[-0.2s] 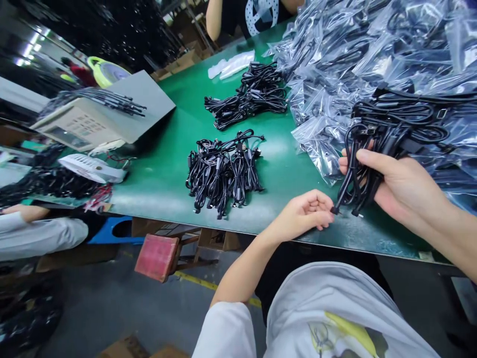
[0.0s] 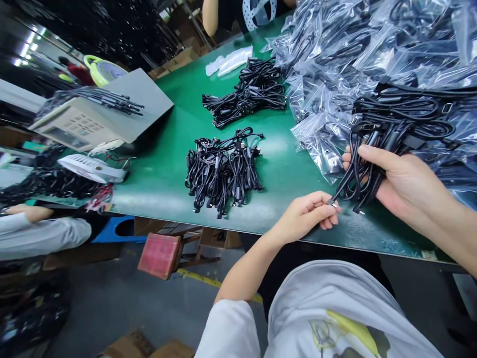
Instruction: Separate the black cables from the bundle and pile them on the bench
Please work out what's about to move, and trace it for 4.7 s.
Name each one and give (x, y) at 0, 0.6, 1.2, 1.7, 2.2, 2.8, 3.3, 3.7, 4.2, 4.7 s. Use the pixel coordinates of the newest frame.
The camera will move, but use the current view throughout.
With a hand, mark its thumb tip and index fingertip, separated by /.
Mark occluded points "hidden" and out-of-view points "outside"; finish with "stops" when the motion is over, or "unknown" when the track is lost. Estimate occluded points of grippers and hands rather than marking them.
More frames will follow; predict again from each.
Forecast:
bunch of black cables: (376, 162) (374, 167) (362, 178) (353, 187) (348, 186) (343, 189) (339, 190) (344, 190) (347, 190) (341, 190)
coiled black cable: hidden hidden hidden (243, 154) (285, 157) (312, 188) (310, 190) (313, 192) (315, 187) (317, 200)
left hand: (341, 208)/(337, 212) (330, 202)/(338, 215) (297, 185)/(299, 184) (248, 163)/(244, 149) (285, 167)/(281, 151) (308, 171)/(298, 172) (303, 170)/(297, 171) (301, 171)/(300, 171) (299, 173)/(292, 161) (314, 184)/(312, 171)

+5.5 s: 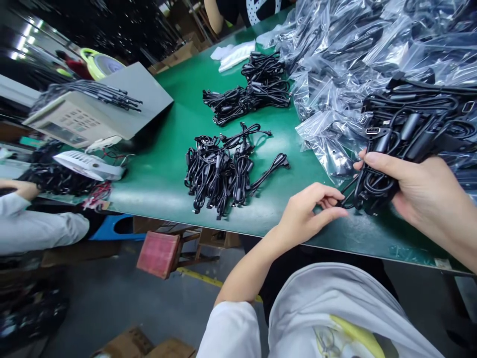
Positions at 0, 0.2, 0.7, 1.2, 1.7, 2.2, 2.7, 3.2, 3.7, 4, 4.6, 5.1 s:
bunch of black cables: (389, 159) (387, 161) (381, 164) (380, 165) (383, 164) (375, 169) (360, 188) (353, 193) (353, 192) (352, 192) (347, 200) (347, 202)
coiled black cable: (270, 172) (270, 172) (270, 172) (270, 172) (270, 172) (274, 166) (298, 177) (318, 194) (318, 198) (318, 198) (325, 197) (328, 196)
left hand: (351, 215)/(342, 201) (342, 202)/(333, 198) (342, 200)/(331, 201) (342, 200)/(330, 202) (345, 202)/(330, 203) (294, 176)/(291, 170) (300, 174)/(302, 165) (305, 177)/(297, 172) (302, 175)/(299, 167) (306, 179)/(295, 175) (327, 192)/(311, 166) (322, 185)/(317, 173)
right hand: (360, 152)/(364, 146) (357, 156)/(361, 148) (353, 157)/(359, 151) (352, 157)/(356, 151) (353, 158)/(357, 153) (351, 162)/(350, 153) (334, 191)/(324, 179) (326, 202)/(326, 196) (328, 202)/(327, 197) (328, 202)/(327, 197) (325, 210)/(320, 189) (326, 210)/(320, 197)

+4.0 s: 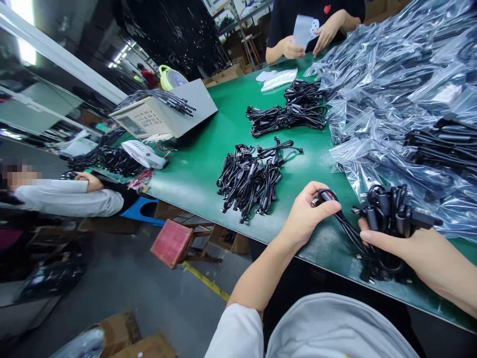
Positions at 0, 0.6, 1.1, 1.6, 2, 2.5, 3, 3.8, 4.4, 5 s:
bunch of black cables: (388, 225) (381, 232) (382, 234) (379, 236) (430, 206) (423, 208) (422, 209) (388, 216) (379, 215) (350, 193)
coiled black cable: (346, 224) (354, 225) (360, 226) (362, 228) (402, 204) (394, 207) (394, 207) hidden hidden hidden
left hand: (342, 203)/(328, 196) (366, 220)/(347, 192) (360, 212)/(352, 199) (365, 212)/(353, 200) (382, 242)/(364, 219) (376, 237)/(363, 222) (371, 233)/(361, 220) (400, 247)/(365, 192) (347, 192)/(334, 177) (325, 203)/(327, 190)
right hand: (359, 230)/(356, 225) (356, 238)/(349, 215) (358, 238)/(351, 223) (355, 239)/(353, 220) (403, 189)/(401, 185) (400, 192)/(395, 189) (397, 191)/(394, 190) (363, 228)/(365, 219) (351, 234)/(358, 216) (326, 219)/(326, 198)

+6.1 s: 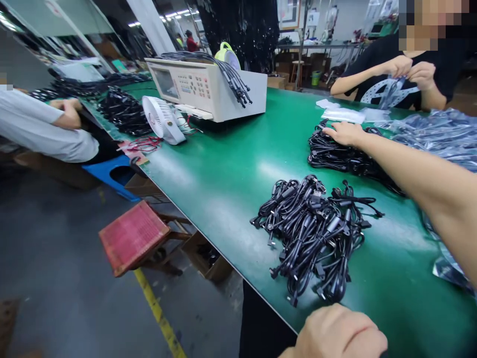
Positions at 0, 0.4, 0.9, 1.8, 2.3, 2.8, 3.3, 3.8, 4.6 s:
coiled black cable: (358, 202) (352, 200) (453, 325) (426, 354) (429, 326) (417, 319) outside outside outside
left hand: (370, 337)/(379, 348) (370, 356)/outside outside outside/(434, 348) outside (453, 329)/outside outside outside outside
right hand: (325, 131)/(328, 127) (359, 207)/(355, 204) outside outside outside outside outside outside outside

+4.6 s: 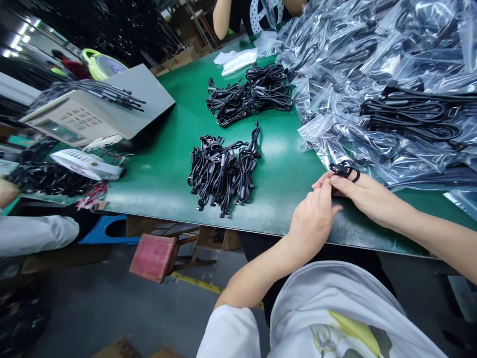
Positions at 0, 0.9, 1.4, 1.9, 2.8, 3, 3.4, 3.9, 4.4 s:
coiled black cable: (343, 174) (330, 194) (332, 196) (332, 196) (371, 160) (367, 161) (366, 163) (368, 164) (383, 168)
left hand: (343, 204)/(333, 183) (318, 192)/(335, 179) (317, 193)/(332, 177) (318, 193)/(333, 179) (348, 209)/(340, 204) (347, 209)/(339, 204) (349, 210)/(340, 204) (342, 208)/(338, 204) (266, 152)/(259, 141)
right hand: (326, 175)/(321, 188) (316, 202)/(337, 212) (319, 203)/(335, 213) (318, 204)/(335, 215) (365, 144)/(358, 148) (361, 147)/(356, 150) (357, 149)/(353, 153) (356, 149)/(353, 154) (346, 181)/(345, 178)

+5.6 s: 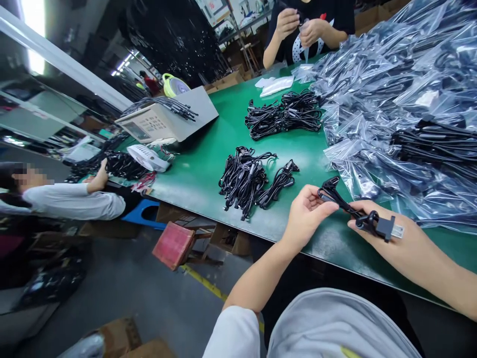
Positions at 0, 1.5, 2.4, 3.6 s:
coiled black cable: (376, 226) (381, 207) (401, 206) (393, 211)
coiled black cable: (343, 204) (356, 217) (376, 203) (376, 218)
coiled black cable: (282, 179) (282, 179) (282, 179) (307, 195)
left hand: (341, 204)/(323, 198) (347, 207)/(342, 191) (367, 233)/(357, 231) (314, 194)/(312, 192)
right hand: (350, 223)/(342, 211) (347, 209)/(351, 220) (367, 186)/(370, 193) (353, 211)/(347, 206)

